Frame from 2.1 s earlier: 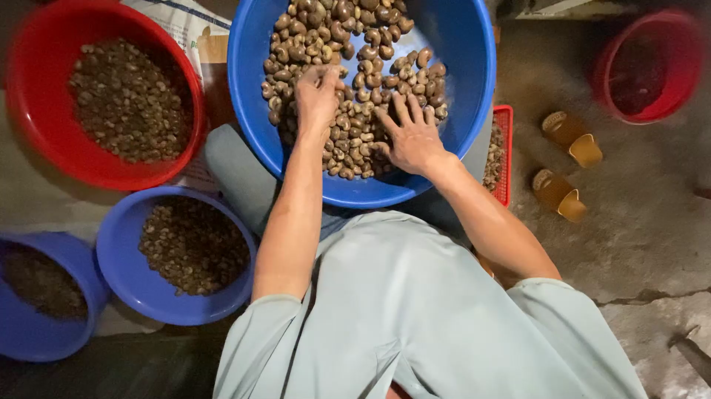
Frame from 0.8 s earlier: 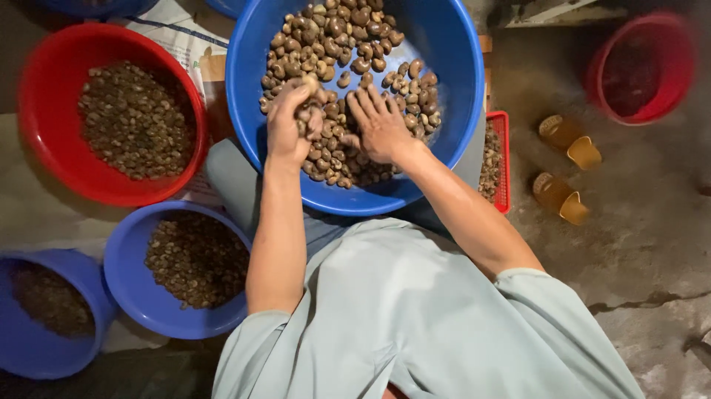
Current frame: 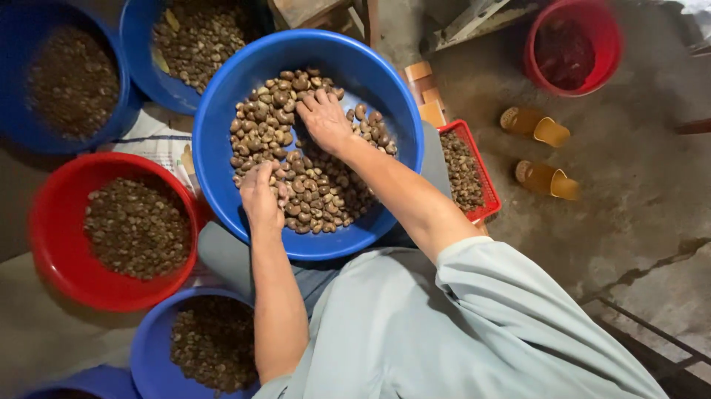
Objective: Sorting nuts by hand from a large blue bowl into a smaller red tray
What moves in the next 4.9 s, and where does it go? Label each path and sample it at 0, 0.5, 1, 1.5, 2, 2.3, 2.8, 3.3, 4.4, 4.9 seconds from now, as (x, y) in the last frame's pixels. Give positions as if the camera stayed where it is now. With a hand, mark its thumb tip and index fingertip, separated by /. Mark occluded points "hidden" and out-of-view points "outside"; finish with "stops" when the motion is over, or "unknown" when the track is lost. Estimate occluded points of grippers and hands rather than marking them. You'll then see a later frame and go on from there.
handful of brown cashew nuts: (278, 186) (299, 181) (301, 180) (293, 177) (283, 174) (269, 179) hidden hidden hidden hidden
left hand: (268, 164)/(275, 168) (291, 155)/(298, 161) (298, 155)/(301, 159) (313, 155)/(313, 161) (272, 144)/(280, 153) (255, 148)/(268, 159) (279, 150)/(278, 154) (283, 153)/(280, 157) (289, 156)/(286, 156) (291, 155)/(290, 159)
right hand: (303, 113)/(301, 108) (310, 123)/(310, 121) (315, 138)/(315, 130) (327, 157)/(317, 142) (328, 181)/(318, 157) (348, 185)/(331, 162) (344, 185)/(324, 161) (370, 148)/(357, 129) (350, 130)/(348, 126) (318, 132)/(315, 110)

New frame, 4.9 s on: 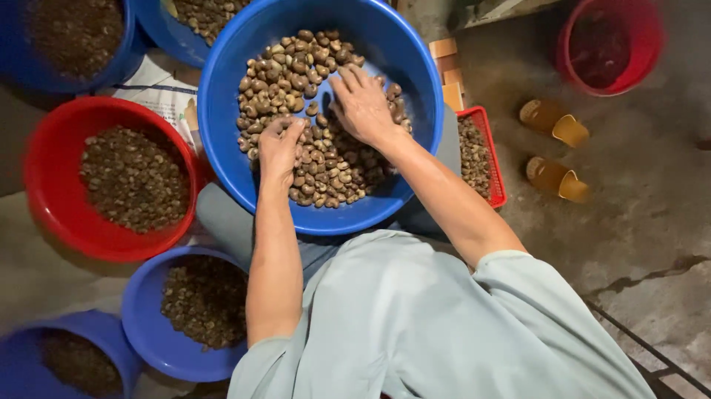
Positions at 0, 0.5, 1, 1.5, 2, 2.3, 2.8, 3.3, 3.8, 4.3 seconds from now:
handful of brown cashew nuts: hidden hidden hidden hidden hidden hidden hidden (315, 151) (314, 148) (331, 146)
left hand: (302, 122)/(300, 126) (303, 121)/(302, 125) (302, 120)/(301, 128) (304, 124)/(303, 125) (305, 125)/(304, 126) (306, 125)/(304, 125) (311, 130)/(310, 128) (321, 136)/(321, 134) (316, 131)/(314, 136) (336, 132)/(334, 129)
right hand: (332, 101)/(332, 76) (325, 94)/(325, 56) (341, 87)/(339, 63) (340, 69)/(338, 62) (354, 71)/(355, 68) (352, 77)/(353, 74) (330, 128)/(335, 128) (331, 142)/(329, 137) (328, 112)/(325, 119) (333, 114)/(319, 125)

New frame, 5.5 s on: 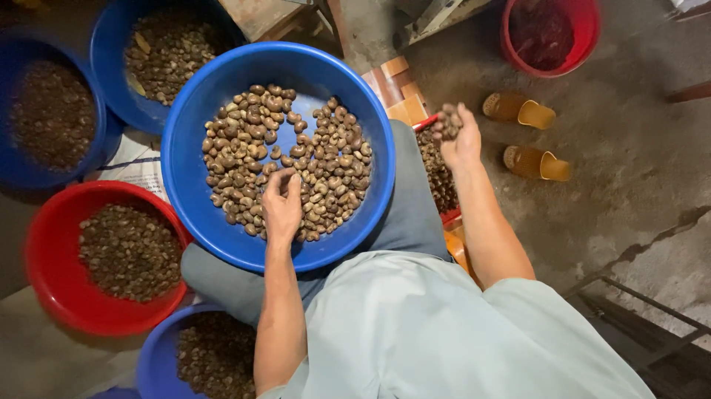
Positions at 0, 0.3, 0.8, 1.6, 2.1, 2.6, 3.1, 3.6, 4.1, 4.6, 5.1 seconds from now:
handful of brown cashew nuts: (448, 122) (445, 168) hidden hidden hidden hidden hidden hidden hidden hidden hidden
left hand: (296, 178)/(295, 172) (297, 178)/(296, 172) (305, 177)/(305, 171) (307, 183)/(306, 177) (310, 161)/(308, 155) (322, 119)/(315, 109) (327, 119)/(318, 113) (317, 112)/(317, 111) (291, 109)/(303, 115) (303, 114)/(309, 118) (299, 118)/(304, 121)
right hand: (460, 103)/(444, 107) (446, 150)/(443, 155) (445, 147)/(446, 150) (447, 163)/(456, 161) (415, 117)/(416, 108) (389, 130)/(386, 115) stops

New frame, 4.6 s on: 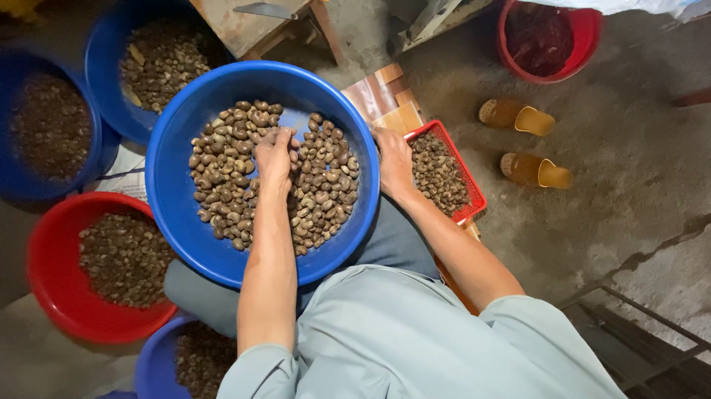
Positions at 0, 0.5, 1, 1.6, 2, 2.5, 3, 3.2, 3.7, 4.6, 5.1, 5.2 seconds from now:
handful of brown cashew nuts: (292, 154) (290, 156) hidden hidden hidden (281, 171) hidden hidden hidden hidden hidden hidden
left hand: (287, 130)/(294, 133) (283, 134)/(289, 136) (297, 135)/(298, 136) (317, 139)/(312, 125) (323, 143)/(313, 121) (281, 154)/(279, 150) (311, 157)/(312, 146) (315, 159)/(313, 142) (317, 150)/(318, 148) (280, 159)/(281, 156) (305, 161)/(301, 157) (304, 163)/(293, 148)

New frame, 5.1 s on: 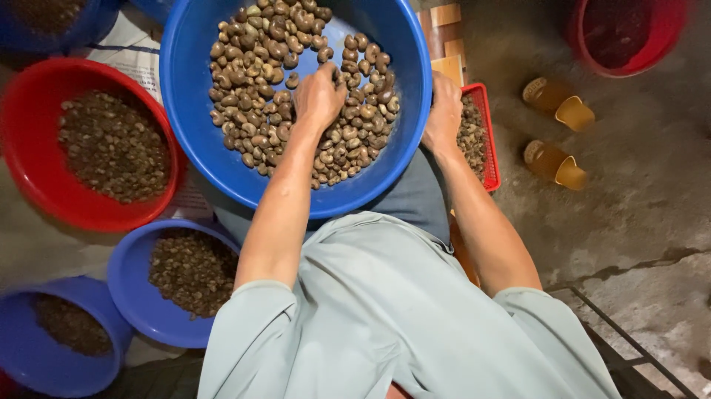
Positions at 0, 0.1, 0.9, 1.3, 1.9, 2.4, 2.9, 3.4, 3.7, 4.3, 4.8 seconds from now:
handful of brown cashew nuts: hidden hidden hidden (324, 113) (298, 118) (289, 133) (316, 139) (340, 150) (334, 153) stops
left hand: (345, 87)/(341, 80) (342, 88)/(333, 68) (362, 85)/(351, 89) (327, 82)/(327, 88) (288, 87)/(303, 96) (278, 104)/(290, 109) (311, 102)/(313, 112) (338, 116)/(348, 129) (319, 111)/(337, 123) (296, 110)/(320, 124) (290, 110)/(312, 123)
right hand: (417, 86)/(422, 73) (417, 86)/(423, 74) (420, 94)/(422, 77) (418, 95)/(423, 77) (466, 75)/(467, 58) (350, 152)/(341, 116) (335, 113)/(319, 126) (338, 120)/(327, 135) (330, 129)/(324, 136) stops

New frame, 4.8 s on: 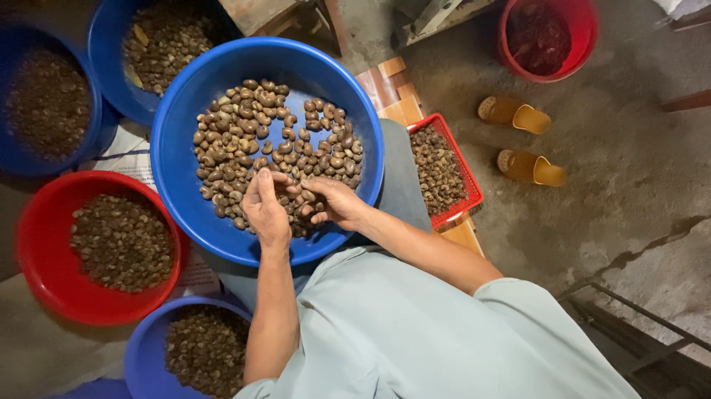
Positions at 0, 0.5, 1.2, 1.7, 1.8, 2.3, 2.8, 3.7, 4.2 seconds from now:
handful of brown cashew nuts: (304, 201) (304, 201) (305, 200) (352, 163) (392, 137) (437, 167) hidden hidden hidden
left hand: (260, 172)/(283, 179) (258, 173)/(281, 179) (257, 174)/(280, 179) (255, 177)/(277, 183) (255, 176)/(276, 183) (258, 177)/(277, 183) (258, 179)/(276, 186) (261, 181)/(267, 185) (245, 178)/(241, 172)
right hand: (301, 181)/(299, 187) (300, 181)/(300, 187) (300, 181)/(300, 188) (348, 139)/(338, 143) (392, 116)/(381, 117) (440, 150)/(442, 149) (435, 166)/(435, 164) (434, 142)/(442, 137) (362, 116)/(368, 96)

